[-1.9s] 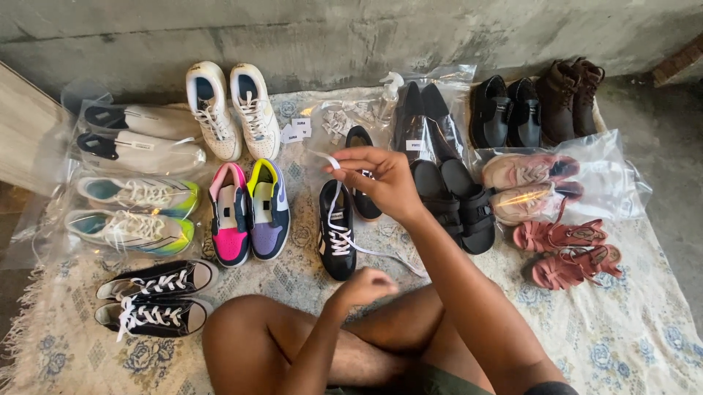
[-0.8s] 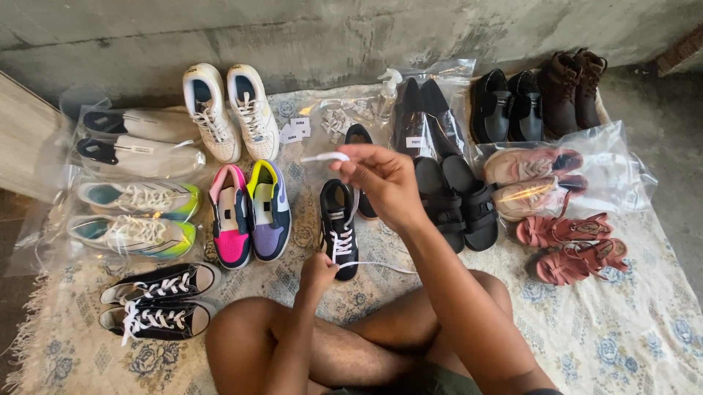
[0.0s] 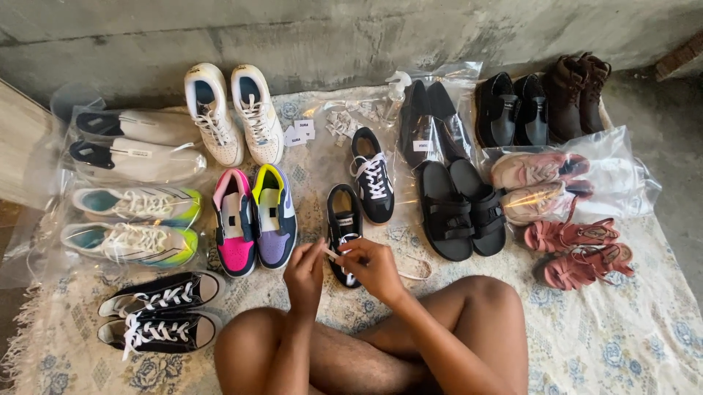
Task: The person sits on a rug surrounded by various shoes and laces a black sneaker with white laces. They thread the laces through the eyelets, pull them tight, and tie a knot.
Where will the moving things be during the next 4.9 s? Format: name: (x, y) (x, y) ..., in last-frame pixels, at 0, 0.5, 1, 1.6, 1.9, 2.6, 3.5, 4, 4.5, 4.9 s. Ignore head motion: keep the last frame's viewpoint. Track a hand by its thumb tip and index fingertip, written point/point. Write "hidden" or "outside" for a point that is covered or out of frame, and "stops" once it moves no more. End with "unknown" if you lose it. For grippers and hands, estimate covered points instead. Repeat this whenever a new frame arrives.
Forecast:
white shoelace: (341, 252) (350, 254) (348, 263) (350, 259) (348, 254) (348, 254) (350, 258) (350, 253) (360, 243) (351, 241)
left hand: (321, 250)/(322, 239) (324, 236)/(323, 228) (331, 238)/(330, 230) (331, 236)/(332, 231) (333, 236)/(333, 231) (332, 235)/(334, 234) (341, 228)/(328, 226) (342, 230)/(328, 227) (340, 228)/(328, 225) (304, 212)/(300, 214)
right hand: (341, 262)/(338, 252) (381, 280)/(375, 269) (364, 301)/(359, 291) (366, 284)/(362, 274) (361, 252)/(357, 250) (347, 236)/(339, 231) (347, 236)/(350, 234) (358, 239)/(361, 237) (383, 240)/(383, 241) (388, 247)/(387, 247)

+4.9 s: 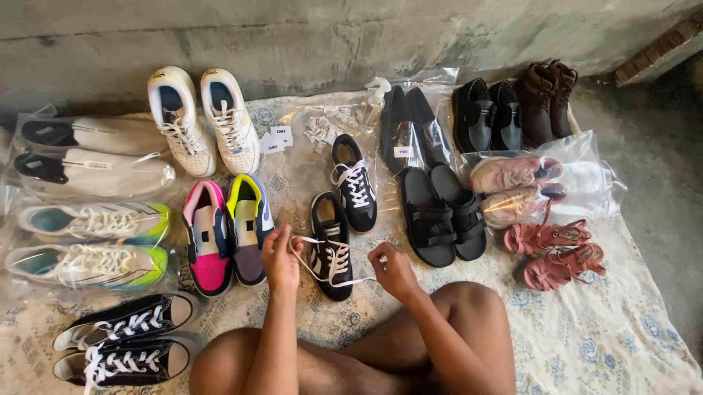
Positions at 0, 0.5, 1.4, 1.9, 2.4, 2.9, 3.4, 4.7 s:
left hand: (285, 226)/(281, 228) (272, 233)/(265, 228) (322, 238)/(311, 235) (320, 239)/(309, 235) (321, 244)/(307, 238) (321, 243)/(304, 234) (326, 254)/(326, 251) (327, 252)/(326, 253)
right hand: (373, 259)/(372, 259) (372, 258)/(372, 258) (337, 249)/(335, 243) (324, 245)/(329, 243) (333, 244)/(337, 245) (379, 246)/(383, 245) (355, 255)/(355, 251) (332, 277)/(347, 279)

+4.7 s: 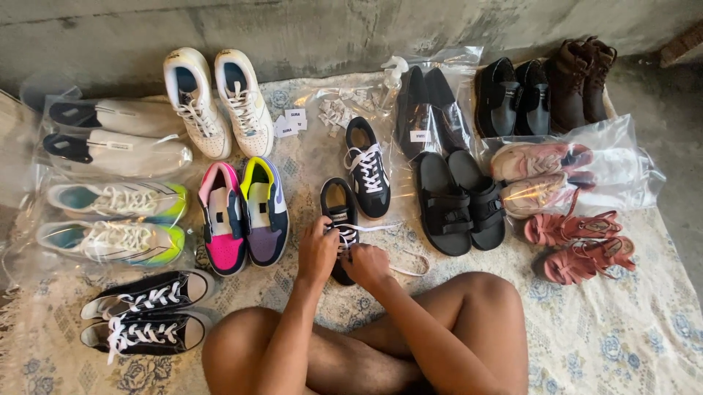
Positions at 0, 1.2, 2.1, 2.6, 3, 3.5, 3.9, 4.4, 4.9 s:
left hand: (337, 234)/(336, 234) (324, 220)/(324, 232) (325, 219)/(323, 230) (328, 219)/(328, 228) (325, 217)/(325, 229) (327, 218)/(327, 229) (326, 216)/(328, 228) (328, 238)/(336, 217) (326, 239)/(334, 216)
right hand: (342, 258)/(358, 261) (344, 228)/(343, 226) (369, 229)/(368, 230) (383, 234)/(380, 233) (343, 229)/(342, 224) (351, 222)/(349, 225) (365, 226)/(358, 224) (347, 227)/(347, 222) (346, 227)/(345, 226)

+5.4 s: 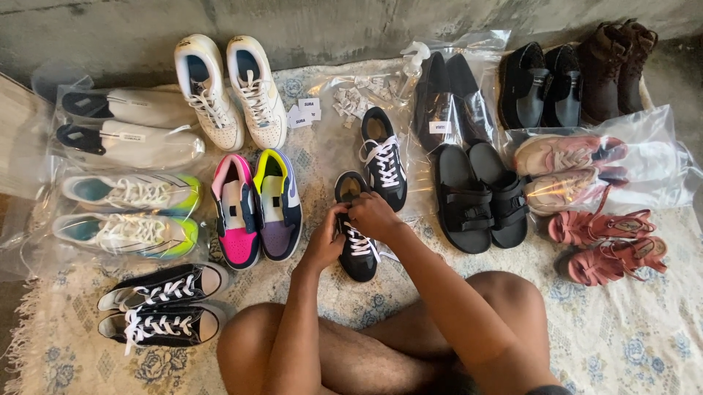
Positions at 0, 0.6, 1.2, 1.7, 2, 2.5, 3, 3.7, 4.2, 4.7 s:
white shoelace: (359, 241) (359, 241) (360, 244) (360, 242) (361, 242) (360, 241) (361, 240) (360, 240) (362, 236) (375, 235)
left hand: (340, 233)/(347, 211) (339, 230)/(348, 212) (348, 230)/(350, 207) (348, 229)/(350, 206) (347, 228)/(350, 206) (347, 229)/(350, 206) (348, 228)/(351, 207) (346, 223)/(351, 206) (345, 224)/(352, 205) (362, 226)/(350, 211)
right hand: (352, 223)/(355, 221) (358, 223)/(359, 225) (356, 227)/(355, 220) (350, 218)/(353, 223) (353, 222)/(355, 224) (353, 219)/(355, 222) (352, 219)/(356, 220) (358, 226)/(365, 225) (383, 237)/(388, 238) (410, 250)/(412, 253)

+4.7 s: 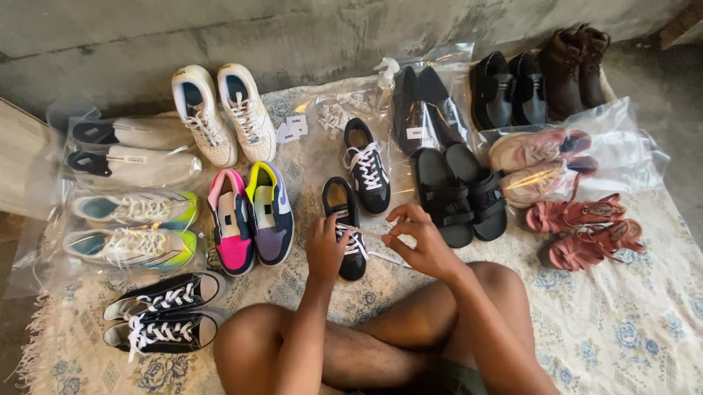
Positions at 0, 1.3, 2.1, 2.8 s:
white shoelace: (357, 235) (357, 231) (378, 227) (343, 241)
left hand: (348, 230)/(336, 216) (348, 240)/(332, 238) (325, 225)/(335, 210) (326, 246)/(342, 248)
right hand: (386, 242)/(388, 245) (382, 239)/(386, 243) (465, 235)/(470, 239) (351, 354)/(364, 355)

